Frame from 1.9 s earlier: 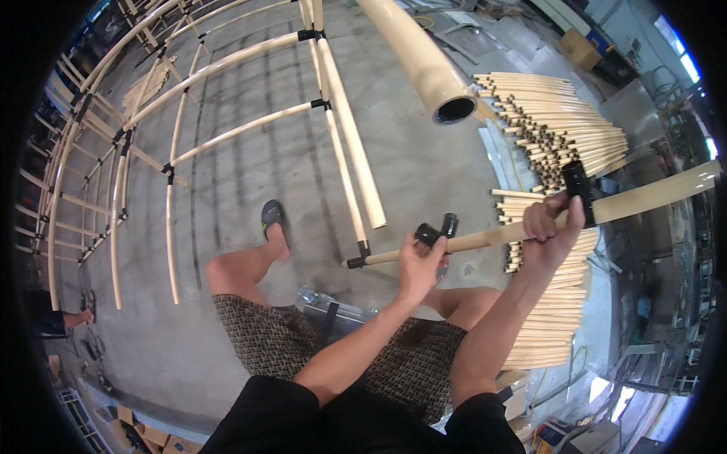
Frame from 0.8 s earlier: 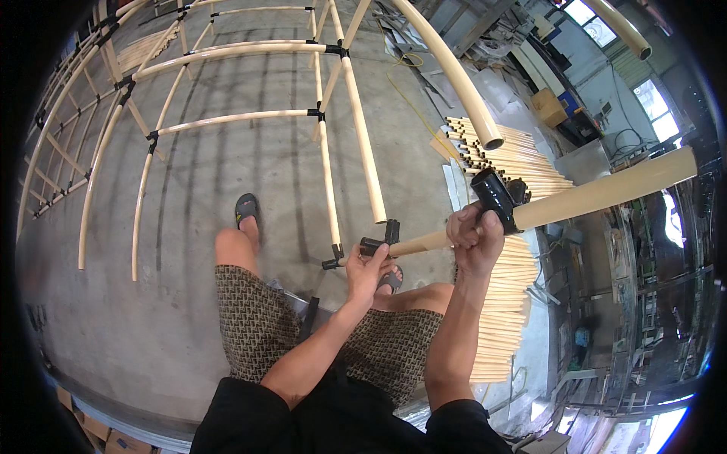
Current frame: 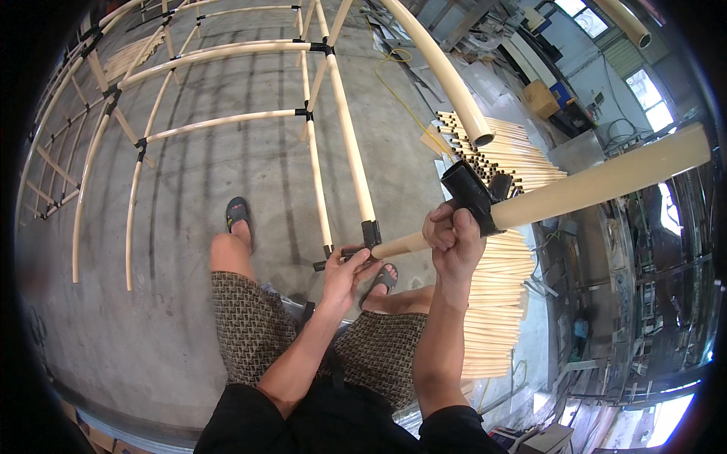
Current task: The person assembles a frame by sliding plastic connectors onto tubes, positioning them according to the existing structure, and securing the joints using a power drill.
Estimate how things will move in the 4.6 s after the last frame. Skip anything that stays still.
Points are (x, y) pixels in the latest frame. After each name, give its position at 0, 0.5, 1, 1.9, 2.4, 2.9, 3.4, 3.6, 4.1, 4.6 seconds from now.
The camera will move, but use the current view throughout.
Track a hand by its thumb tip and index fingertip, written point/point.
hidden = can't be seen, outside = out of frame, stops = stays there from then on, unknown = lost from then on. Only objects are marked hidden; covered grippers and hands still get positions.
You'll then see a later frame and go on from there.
long beige tube: (503, 215) (484, 197) (471, 182) (481, 176) (474, 181) (483, 186) (497, 202) (487, 198) (483, 193) (492, 182)
black corner connector: (474, 197) (467, 181) (466, 176) (483, 180) (472, 178) (477, 177) (486, 187) (485, 185) (487, 185) (498, 177)
left hand: (364, 251)/(362, 248) (365, 241)/(361, 239) (380, 184)/(377, 151) (414, 206)/(455, 177) (414, 210)/(446, 176) (418, 201)/(457, 176) (430, 227)/(473, 196) (426, 221)/(470, 190) (419, 212)/(463, 184) (434, 198)/(478, 167)
right hand: (464, 213)/(432, 216) (442, 189)/(416, 190) (418, 192)/(406, 184) (487, 215)/(423, 161) (481, 211)/(436, 153) (483, 209)/(448, 152) (503, 218)/(452, 158) (497, 223)/(446, 162) (492, 226)/(444, 157) (478, 218)/(442, 160)

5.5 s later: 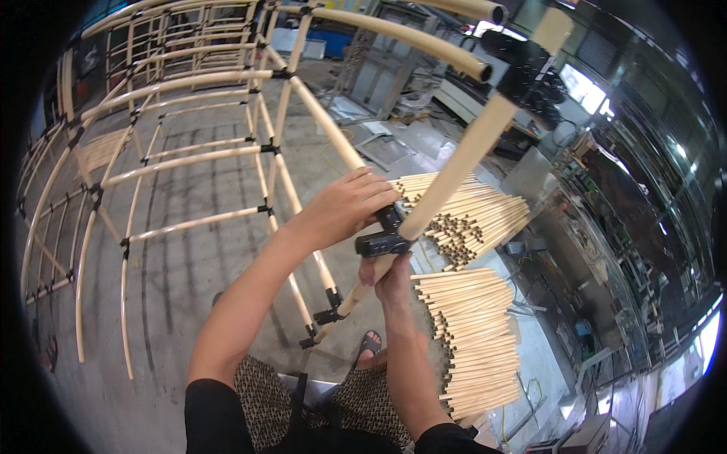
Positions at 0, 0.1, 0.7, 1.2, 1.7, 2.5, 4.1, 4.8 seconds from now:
long beige tube: (416, 224) (414, 221) (416, 218) (427, 217) (423, 213) (425, 211) (419, 207) (424, 214)
black T connector: (529, 96) (529, 96) (529, 96) (529, 96) (523, 88) (512, 81) (497, 69) (519, 75)
left hand: (372, 218)/(399, 193) (373, 216)/(395, 194) (371, 218)/(394, 194) (373, 222)/(398, 198) (371, 225)/(400, 202) (375, 229)/(396, 207) (373, 230)/(398, 206) (383, 156)/(406, 133)
right hand: (412, 257)/(370, 247) (411, 256)/(371, 248) (463, 226)/(463, 214) (477, 123)/(500, 122) (483, 90)/(552, 101) (497, 95)/(490, 109) (504, 83)/(497, 76) (478, 67)/(491, 55)

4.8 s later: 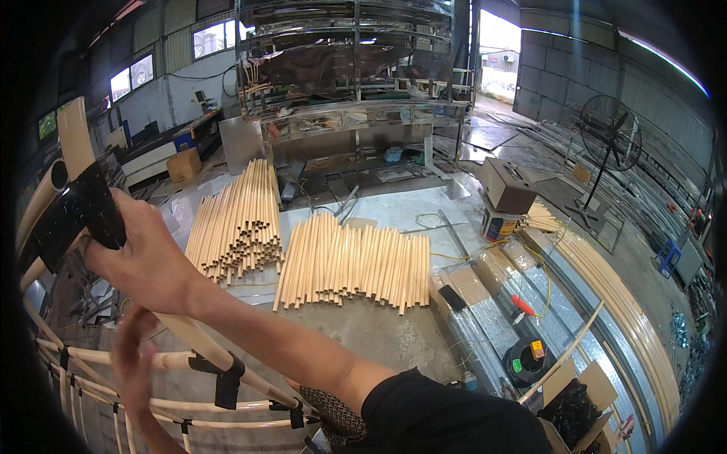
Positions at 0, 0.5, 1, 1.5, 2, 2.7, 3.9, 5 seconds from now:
long beige tube: (207, 346) (190, 367) (206, 362) (205, 355) (202, 361) (193, 370) (191, 367) (198, 364)
black T connector: (100, 225) (133, 213) (137, 202) (122, 213) (116, 217) (132, 210) (118, 216) (112, 219)
black corner connector: (68, 210) (96, 199) (107, 181) (117, 176) (109, 181) (92, 192) (84, 154) (92, 149)
left hand: (151, 343)/(136, 305) (90, 224)/(98, 216) (99, 213)/(105, 201) (96, 220)/(105, 199) (87, 223)/(102, 205) (95, 211)/(103, 192) (69, 201)/(95, 199) (58, 195)/(89, 193)
right hand: (89, 246)/(85, 215) (106, 233)/(106, 218) (118, 212)/(121, 199) (119, 212)/(124, 193) (90, 211)/(115, 130) (116, 193)/(89, 158) (107, 158)/(87, 117) (107, 166)/(97, 129)

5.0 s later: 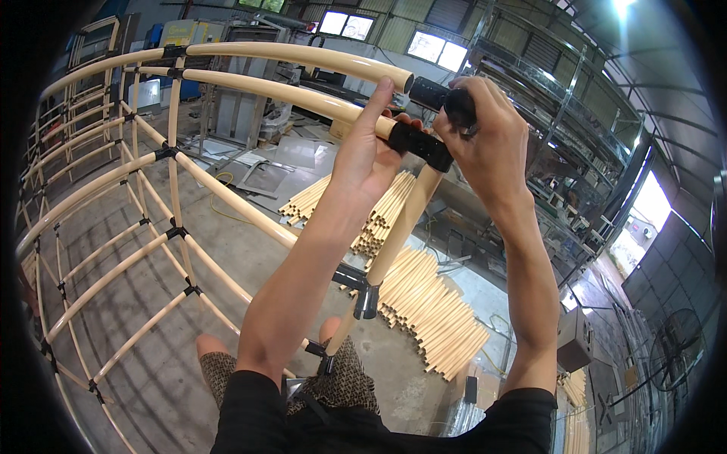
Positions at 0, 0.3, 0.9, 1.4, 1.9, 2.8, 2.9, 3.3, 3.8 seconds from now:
left hand: (386, 83)/(387, 104) (384, 83)/(386, 105) (384, 83)/(389, 105) (384, 85)/(389, 106) (375, 75)/(378, 93) (308, 77)/(333, 93) (314, 77)/(330, 90) (333, 86)/(334, 99) (332, 85)/(330, 98)
right hand: (441, 118)/(463, 98) (444, 115)/(461, 97) (444, 101)/(456, 93) (446, 92)/(458, 94) (439, 90)/(452, 92) (440, 82)/(454, 76) (437, 81)/(450, 77) (442, 83)/(452, 86) (434, 77)/(447, 79)

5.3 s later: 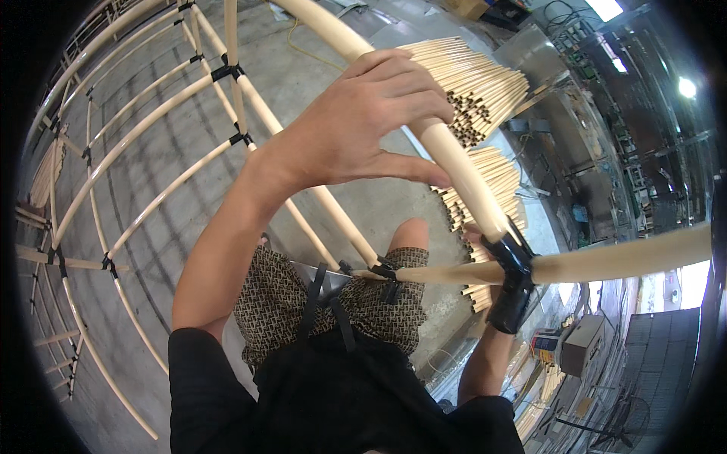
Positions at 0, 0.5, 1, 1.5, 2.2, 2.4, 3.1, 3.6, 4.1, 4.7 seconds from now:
long beige tube: (551, 268) (559, 286) (518, 289) (519, 295) (514, 290) (522, 290) (532, 285) (529, 282) (536, 284) (535, 283)
left hand: (440, 173)/(448, 116) (443, 154)/(450, 95) (317, 261)/(311, 258) (355, 286)/(351, 278) (353, 276)/(351, 274) stops
right hand: (505, 263)/(496, 213) (377, 277)/(381, 259) (378, 278)/(382, 257) (383, 281)/(389, 260) (376, 276)/(381, 257) stops

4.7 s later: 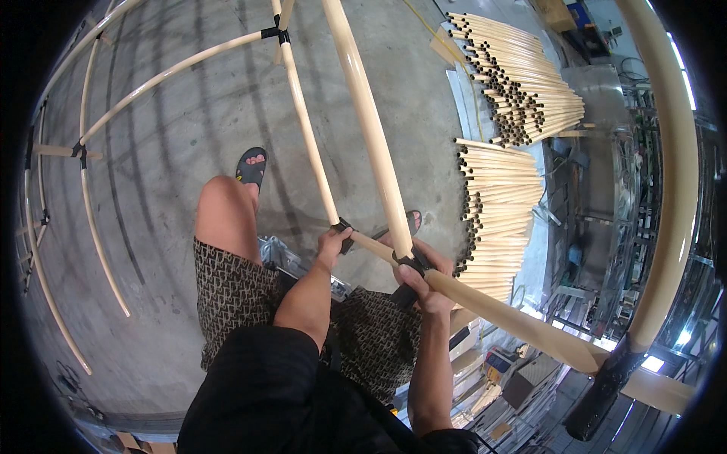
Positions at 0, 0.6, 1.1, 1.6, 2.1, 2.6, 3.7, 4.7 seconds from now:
long beige tube: (568, 350) (573, 349) (572, 345) (575, 350) (574, 346) (573, 356) (564, 331) (554, 264)
black corner connector: (410, 272) (410, 271) (410, 268) (409, 269) (410, 270) (409, 271) (405, 274) (393, 262)
left hand: (351, 230)/(349, 230) (351, 229)/(346, 226) (350, 226)/(343, 221) (350, 227)/(347, 224) (349, 228)/(346, 224) (347, 233)/(344, 228) (365, 53)/(377, 76) (365, 97)/(349, 77)
right hand: (398, 270)/(407, 240) (396, 270)/(408, 241) (395, 270)/(403, 237) (395, 271)/(403, 238) (395, 268)/(403, 237) (407, 260)/(414, 240) (428, 279)/(439, 247) (412, 241)/(410, 233)

